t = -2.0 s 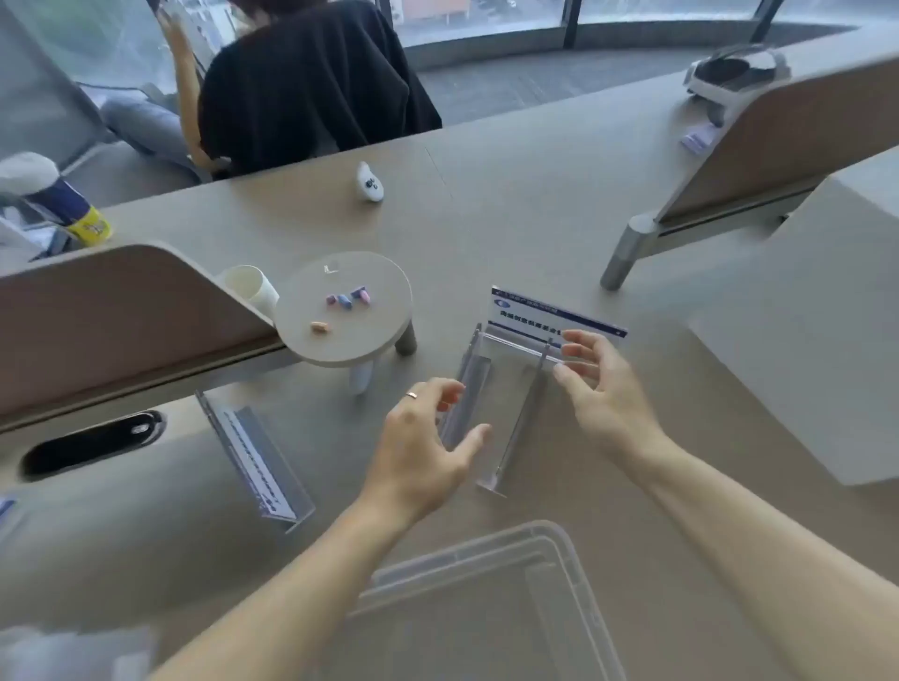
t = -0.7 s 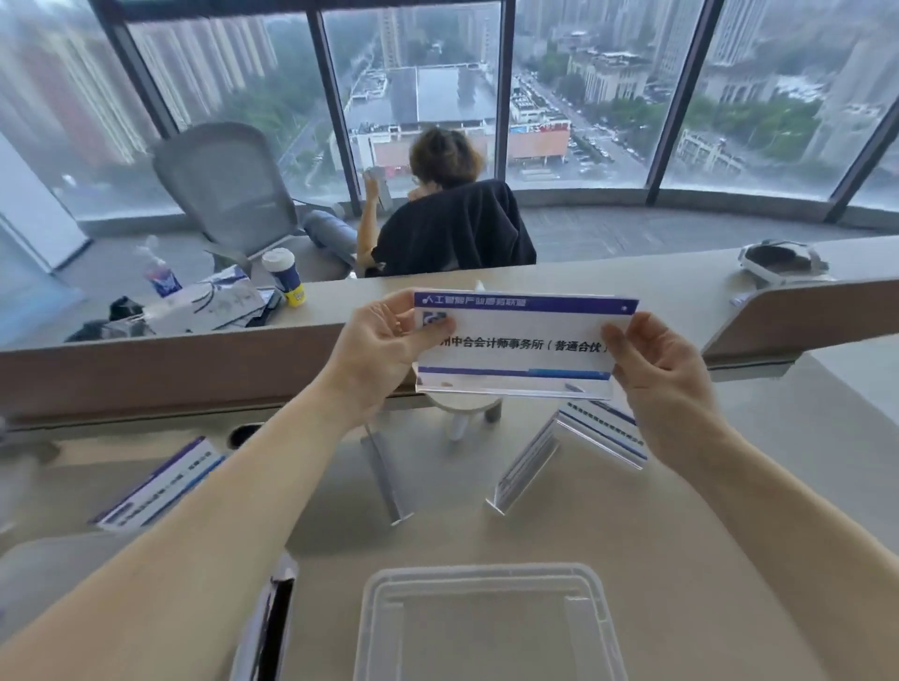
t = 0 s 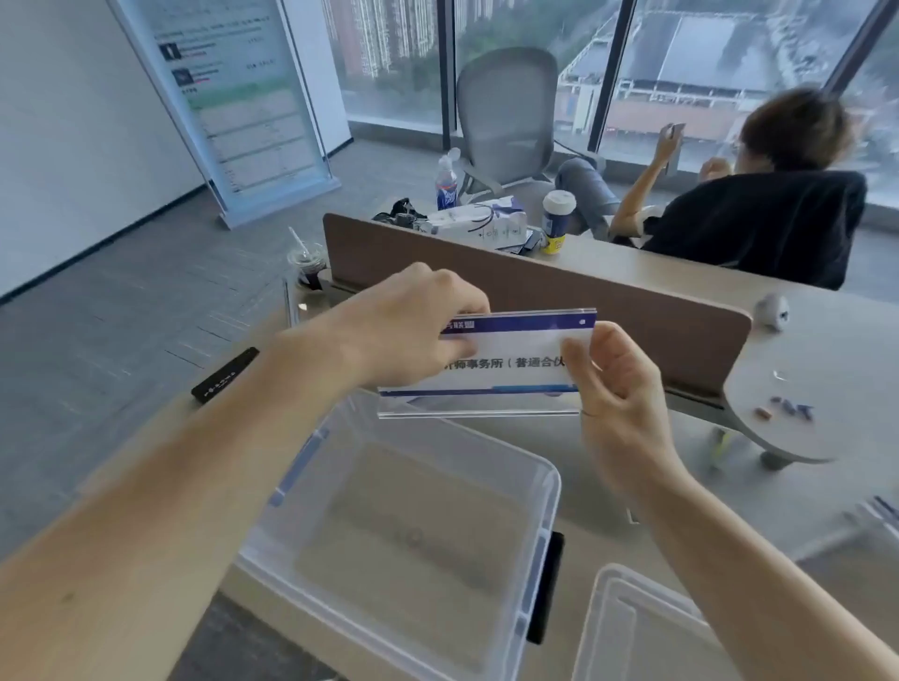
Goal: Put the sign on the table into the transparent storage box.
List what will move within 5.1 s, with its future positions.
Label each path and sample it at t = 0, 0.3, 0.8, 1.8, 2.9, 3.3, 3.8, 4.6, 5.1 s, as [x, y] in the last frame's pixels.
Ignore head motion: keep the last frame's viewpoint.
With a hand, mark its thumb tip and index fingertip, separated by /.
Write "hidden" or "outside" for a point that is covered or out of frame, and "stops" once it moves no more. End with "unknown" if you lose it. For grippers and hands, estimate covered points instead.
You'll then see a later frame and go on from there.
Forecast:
acrylic name sign with purple border: [486, 364] [363, 379] [329, 439] [343, 463] stops
acrylic name sign with purple border: [885, 517] [885, 517] [885, 517] [885, 517] [885, 517] [885, 517] [885, 517] outside outside
left hand: [481, 345]/[492, 330] [364, 366]/[356, 370] [308, 449]/[308, 461] [314, 491]/[327, 470] [565, 325]/[558, 314] outside outside outside outside
right hand: [569, 342]/[555, 352] [445, 379]/[463, 368] [353, 453]/[362, 444] [343, 487]/[370, 480] [615, 394]/[622, 376] outside outside outside outside

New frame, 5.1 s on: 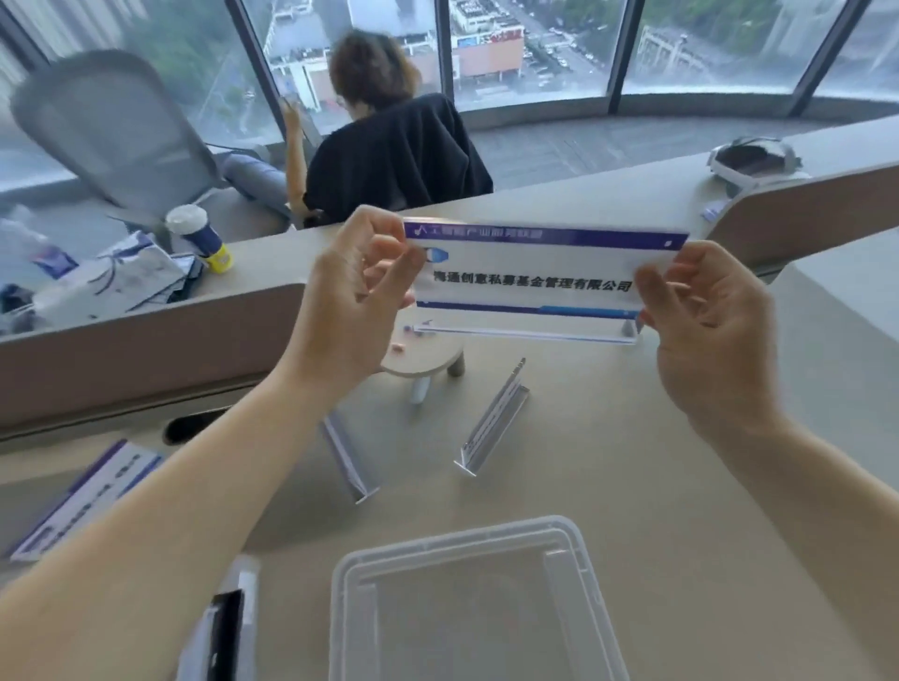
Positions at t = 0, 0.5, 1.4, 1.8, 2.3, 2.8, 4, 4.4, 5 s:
acrylic name sign with purple border: [534, 281] outside outside outside outside outside outside stops
left hand: [424, 246]/[411, 248] outside outside outside outside outside [13, 454]/[45, 438] [358, 429]/[361, 423] [465, 442]/[471, 433]
right hand: [645, 256]/[645, 261] [29, 422]/[5, 437] outside/[2, 618] outside/[24, 660] outside/[85, 668] outside/[78, 670] [72, 509]/[113, 477] [453, 470]/[463, 452] [527, 427]/[538, 413]

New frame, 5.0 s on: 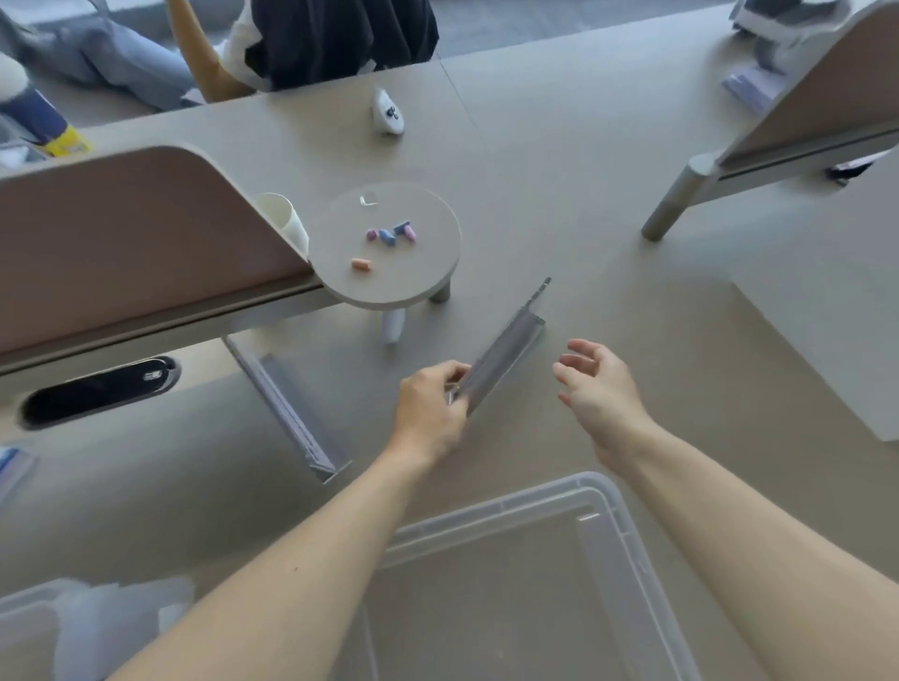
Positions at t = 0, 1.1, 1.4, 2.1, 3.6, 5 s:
acrylic name sign with purple border: [499, 351] [87, 468] hidden outside outside hidden
right hand: [557, 367]/[566, 347] [410, 333]/[341, 355] unknown

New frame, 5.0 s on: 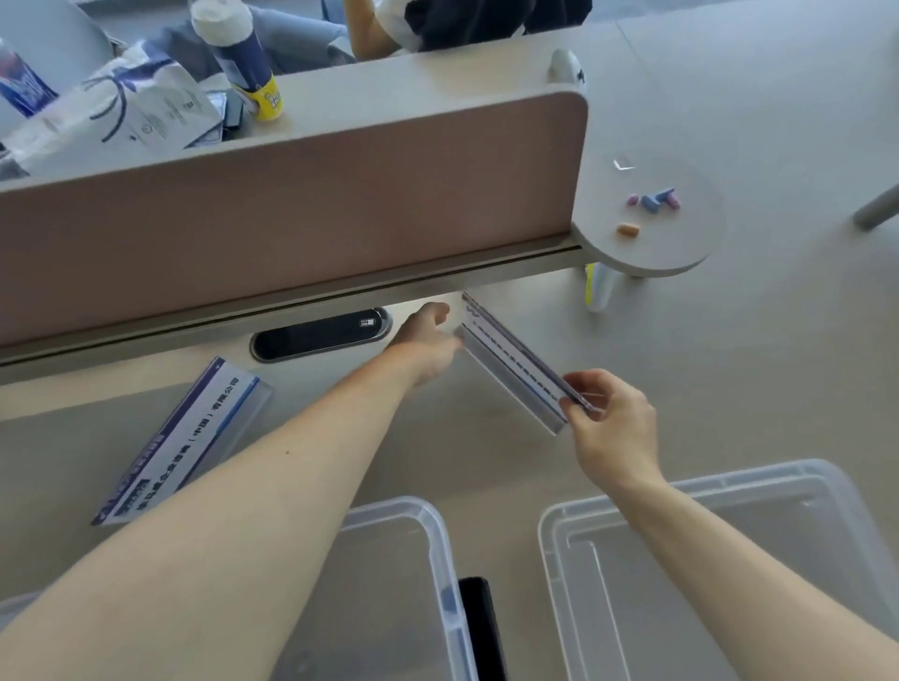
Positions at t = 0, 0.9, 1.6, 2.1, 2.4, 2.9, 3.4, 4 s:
acrylic name sign with purple border: [517, 364] [474, 336] [176, 616] [274, 655] [285, 654] [309, 627] stops
left hand: [464, 338]/[447, 305] [319, 354]/[315, 332] outside outside outside outside stops
right hand: [567, 400]/[563, 386] [619, 343]/[615, 334] outside/[81, 680] outside/[316, 589] [299, 668]/[333, 591] [297, 672]/[324, 597] [293, 670]/[321, 596] [291, 678]/[322, 597]

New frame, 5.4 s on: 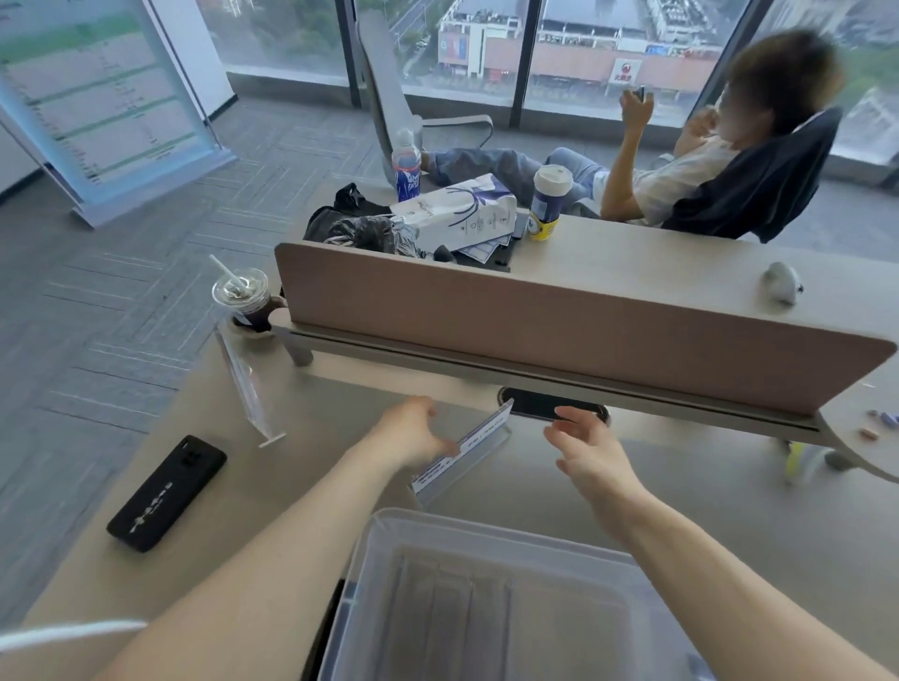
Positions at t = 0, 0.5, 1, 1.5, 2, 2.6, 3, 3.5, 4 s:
acrylic name sign with purple border: [464, 452] [461, 440] [463, 435] [476, 366] [567, 368] [793, 609] outside outside outside
left hand: [459, 452]/[431, 413] [405, 431]/[424, 438] [416, 433]/[416, 418] [415, 355]/[418, 349] [464, 343]/[476, 339] [838, 624]/[845, 619] [793, 675]/[773, 628] outside outside
right hand: [549, 428]/[554, 410] [518, 442]/[536, 418] [513, 436]/[512, 430] [545, 368]/[543, 377] [714, 373]/[696, 401] outside [803, 667]/[760, 599] outside/[643, 663] outside/[587, 656]

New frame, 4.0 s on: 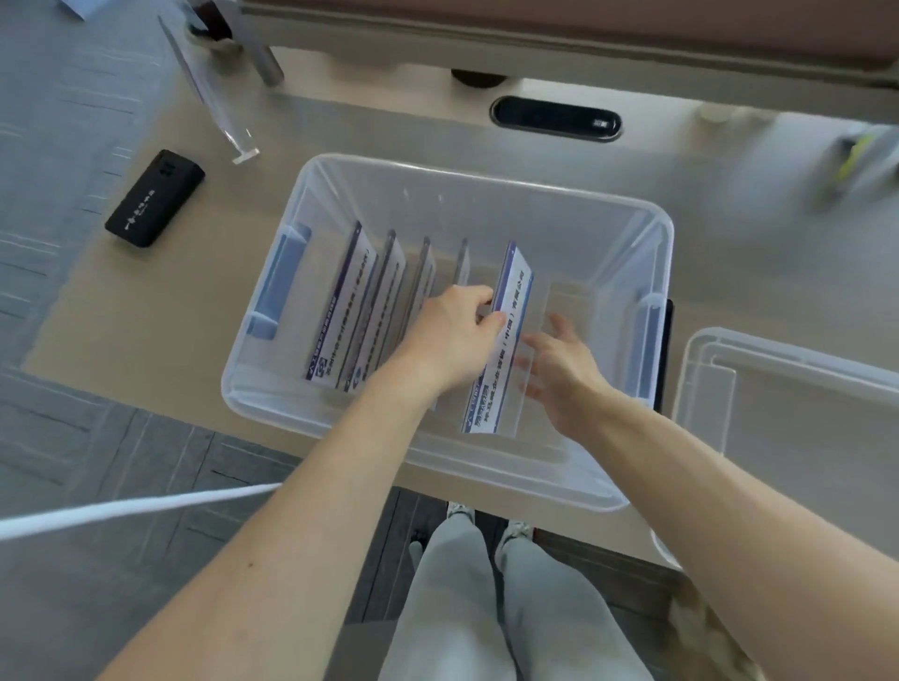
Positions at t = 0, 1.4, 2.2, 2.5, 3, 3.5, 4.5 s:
acrylic name sign with purple border: [459, 274] [459, 274] [459, 274] [454, 306] [452, 306] [450, 304] [444, 315]
acrylic name sign with purple border: [503, 341] [488, 332] stops
left hand: [500, 310]/[498, 333] [486, 308]/[481, 291] [481, 297]/[478, 282] [460, 307]/[443, 308] [452, 306]/[446, 314] [450, 312]/[438, 324] [453, 263]/[427, 269]
right hand: [521, 337]/[537, 309] [499, 343]/[511, 320] [497, 344]/[509, 319] [500, 345]/[510, 319] [500, 347]/[510, 323] [500, 346]/[509, 320] [506, 310]/[523, 293]

